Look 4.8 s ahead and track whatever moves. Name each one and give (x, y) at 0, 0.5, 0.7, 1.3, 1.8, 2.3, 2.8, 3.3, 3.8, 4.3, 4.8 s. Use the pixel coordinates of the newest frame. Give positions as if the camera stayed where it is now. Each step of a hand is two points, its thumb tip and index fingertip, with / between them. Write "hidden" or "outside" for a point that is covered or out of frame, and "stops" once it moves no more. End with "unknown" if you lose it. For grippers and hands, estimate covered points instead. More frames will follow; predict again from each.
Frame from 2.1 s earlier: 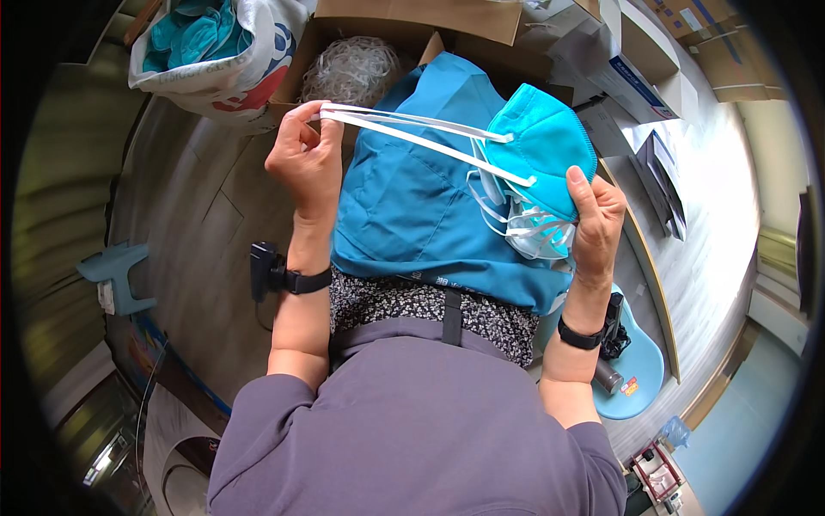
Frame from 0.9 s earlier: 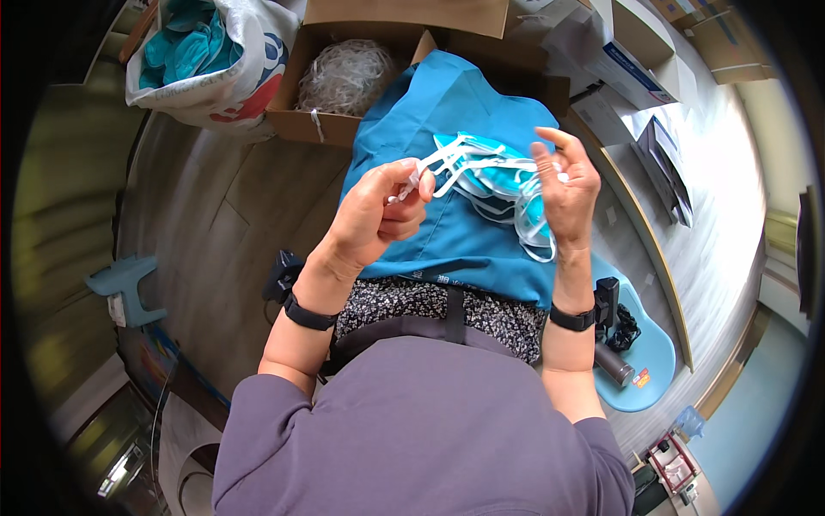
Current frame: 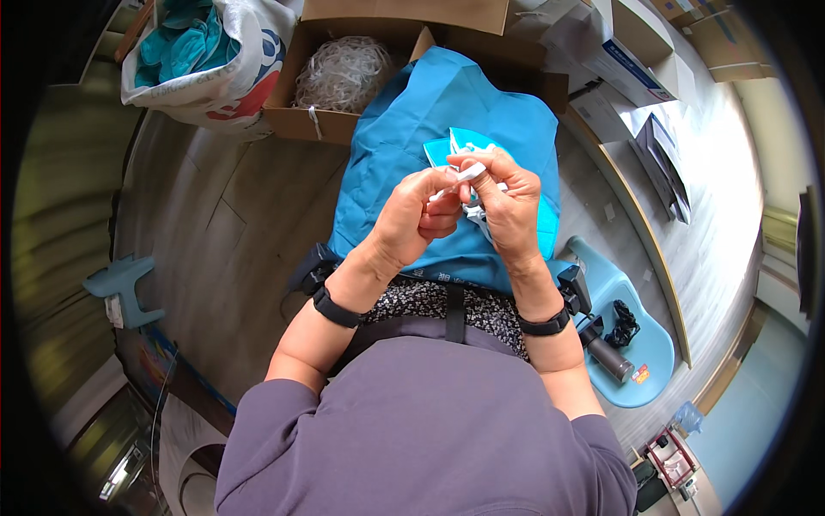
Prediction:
teal folded face mask: (474, 144) (475, 144) (482, 148) (547, 127) (530, 177) (452, 200) (461, 192) (448, 219) (485, 152) (467, 143) (433, 206)
bunch of white elastic straps: (467, 175) (500, 173) (517, 187) (482, 210) (479, 147) (475, 96) hidden hidden hidden hidden hidden
loose white elastic straps: hidden hidden hidden hidden hidden hidden hidden hidden (459, 214) (457, 261) (454, 309)
left hand: (448, 163)/(456, 197) (494, 185)/(490, 205) (497, 203)/(489, 225) (455, 241)/(449, 258) (431, 193)/(443, 201) (479, 71)/(489, 78) (484, 81)/(489, 86) (439, 195)/(438, 188) (463, 143)/(454, 136) (484, 183)/(477, 175) (460, 236)/(459, 251)
right hand: (469, 165)/(456, 163) (532, 143)/(520, 148) (551, 141)/(553, 140) (572, 128)/(561, 115) (592, 163)/(582, 166) (484, 240)/(478, 242) (484, 239)/(482, 237) (486, 255)/(489, 229) (515, 193)/(516, 183) (484, 209)/(485, 209) (470, 239)/(475, 243)

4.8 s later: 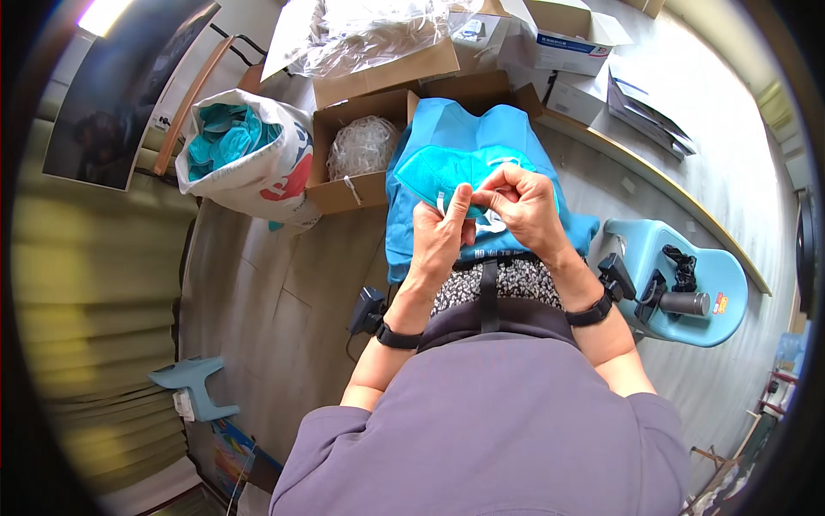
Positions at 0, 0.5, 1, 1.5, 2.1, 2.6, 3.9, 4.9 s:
teal folded face mask: (442, 174) (465, 185) (475, 194) (490, 203) (522, 239) (490, 177) (452, 195) (484, 203)
loose white elastic straps: (484, 237) (495, 272) (494, 280) hidden hidden (520, 254) (486, 251) (482, 256)
left hand: (467, 185)/(475, 202) (466, 213)/(475, 222) (472, 219)/(484, 232) (497, 232)/(497, 249) (492, 248)/(495, 279) (495, 237)/(496, 238) (470, 223)/(468, 231) (476, 221)/(448, 213)
right hand: (480, 193)/(485, 193) (510, 205)/(493, 192) (502, 232)/(498, 218) (559, 177)/(548, 175) (511, 228)/(492, 207) (517, 193)/(520, 202) (479, 228)/(488, 229) (495, 226)/(488, 230)

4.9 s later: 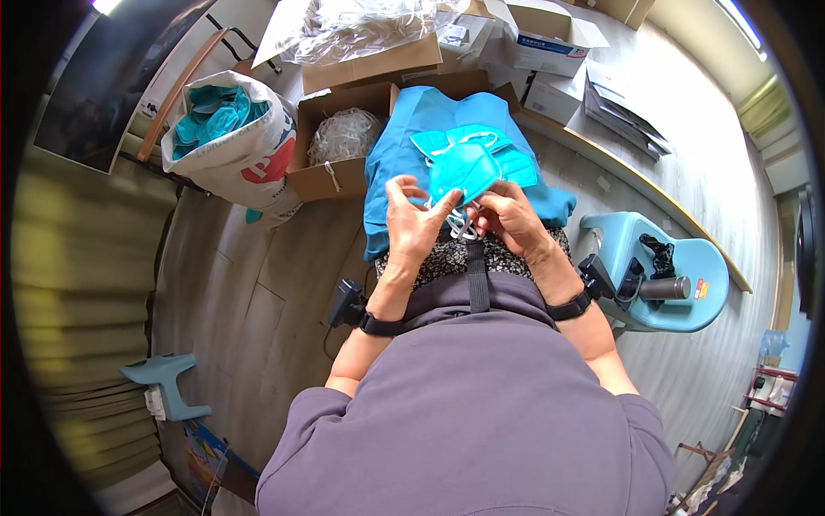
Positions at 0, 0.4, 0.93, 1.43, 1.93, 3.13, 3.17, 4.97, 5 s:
teal folded face mask: (463, 173) (470, 183) (418, 172) (401, 249) (411, 248) (438, 264) (438, 263) (437, 271) (437, 271)
teal folded face mask: (496, 147) (496, 147) (496, 147) (485, 147) (479, 155) (409, 171) (409, 172) (427, 165) (429, 166)
left hand: (454, 190)/(427, 185) (468, 204)/(453, 212) (385, 170)/(386, 169) (395, 175)/(408, 177) (410, 178)/(419, 180) (446, 178)/(455, 190) (441, 177)/(452, 190) stops
right hand: (473, 194)/(466, 198) (469, 200)/(472, 203) (476, 210)/(473, 215) (495, 140)/(508, 140) (493, 151)/(493, 148) (448, 166)/(440, 156) (445, 170)/(440, 158) (460, 181)/(460, 179) (459, 181)/(461, 181)

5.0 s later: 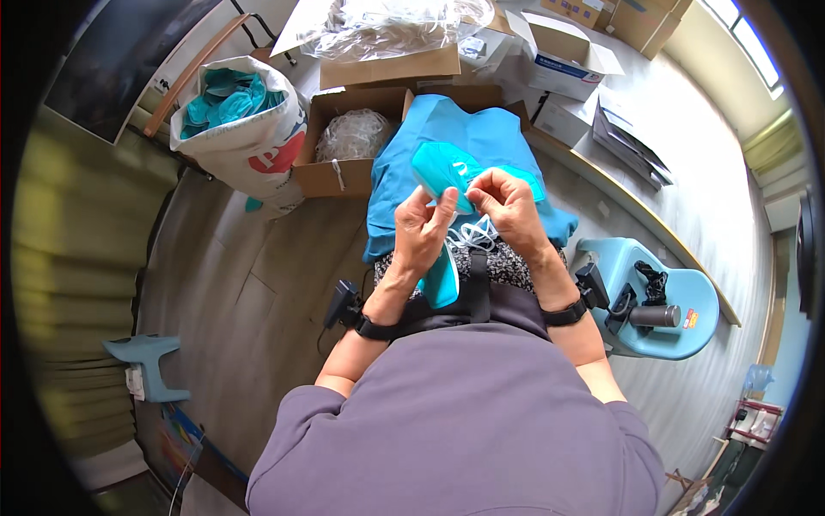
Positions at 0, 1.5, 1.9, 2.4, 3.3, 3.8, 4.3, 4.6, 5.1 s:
teal folded face mask: (440, 279) (434, 277) (443, 281) (441, 268) (399, 265) (401, 257) (416, 277) (437, 267) (439, 269)
teal folded face mask: (447, 174) (466, 183) (459, 178) (437, 152) (412, 179) (412, 242) (442, 271) (455, 256) (459, 257)
teal folded face mask: (526, 183) (526, 183) (526, 183) (526, 183) (526, 183) (508, 143) (473, 166) (450, 149) (447, 158)
loose white elastic straps: (474, 235) (474, 235) (474, 235) (474, 235) (469, 231) (494, 219) stops
left hand: (452, 190)/(460, 197) (459, 200)/(456, 202) (462, 211)/(457, 205) (443, 183)/(442, 182) (395, 180)/(397, 170) (403, 181)/(398, 206) (453, 208)/(455, 205) (443, 188)/(449, 185) (450, 192)/(451, 187)
right hand: (470, 193)/(471, 193) (473, 188)/(491, 169) (460, 209)/(469, 202) (490, 187)/(487, 172) (488, 192)/(486, 190) (530, 170)/(534, 169) (513, 158)/(516, 150) (458, 201)/(468, 186) (454, 212)/(457, 203)

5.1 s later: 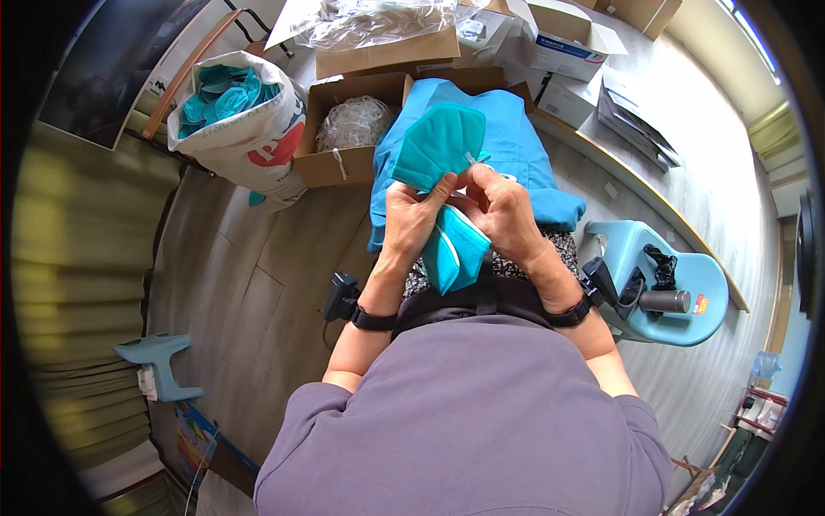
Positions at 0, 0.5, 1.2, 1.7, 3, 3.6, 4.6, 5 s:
teal folded face mask: (443, 258) (456, 262) (426, 243) (439, 258) (436, 272) (444, 258) (423, 253) (387, 222)
teal folded face mask: (464, 245) (482, 253) (448, 232) (464, 245) (466, 259) (470, 245) (436, 241) (392, 217)
teal folded face mask: (441, 146) (468, 159) (433, 120) (448, 139) (479, 167) (480, 149) (473, 160) (401, 206)
left hand: (452, 178)/(453, 172) (466, 183)/(465, 185) (414, 144)/(420, 153) (460, 175)/(457, 172) (467, 188)/(466, 187) (450, 174)/(451, 173) (427, 167)/(437, 175) (365, 153)/(376, 191)
right hand: (458, 199)/(460, 189) (489, 160)/(495, 161) (509, 154)/(509, 139) (465, 185)/(473, 191) (476, 168)/(482, 153) (512, 148)/(512, 144) (480, 182)/(475, 164) (438, 186)/(443, 190)

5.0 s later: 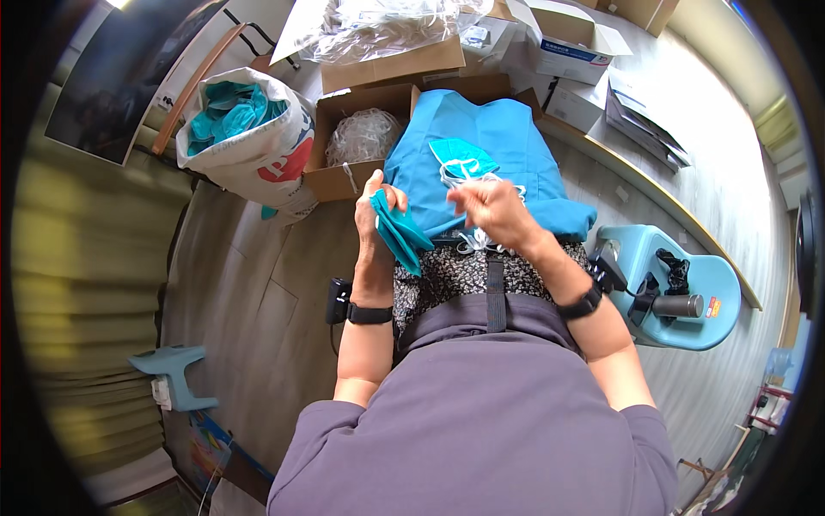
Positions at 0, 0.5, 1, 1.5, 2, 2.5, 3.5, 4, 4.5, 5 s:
teal folded face mask: (398, 239) (439, 257) (450, 230) (476, 258) (481, 277) (466, 266) (447, 305) (444, 292) (455, 270) (455, 286)
teal folded face mask: (404, 233) (445, 253) (456, 226) (494, 256) (499, 275) (485, 264) (466, 301) (463, 291) (474, 267) (475, 282)
teal folded face mask: (410, 227) (451, 246) (464, 220) (514, 245) (519, 271) (506, 256) (487, 294) (483, 283) (494, 262) (499, 278)
teal folded face mask: (462, 159) (449, 155) (483, 195) (503, 160) (513, 190) (487, 160) (551, 271) (513, 164) (476, 163) (480, 190)
left hand: (375, 170)/(387, 208) (432, 186)/(443, 215) (470, 183)/(474, 202) (492, 181)/(493, 192) (500, 211)/(492, 216) (469, 191)/(465, 193) (494, 241)/(495, 240) (480, 225)/(477, 206) (463, 200)/(458, 198) (474, 213)/(469, 217)
right hand: (448, 202)/(453, 206) (457, 155)/(466, 157) (494, 210)/(492, 216) (503, 199)/(507, 190) (534, 153)/(536, 161) (481, 201)/(482, 181) (509, 186)/(492, 192) (523, 170)/(519, 168) (477, 203)/(472, 209) (521, 146)/(533, 161)

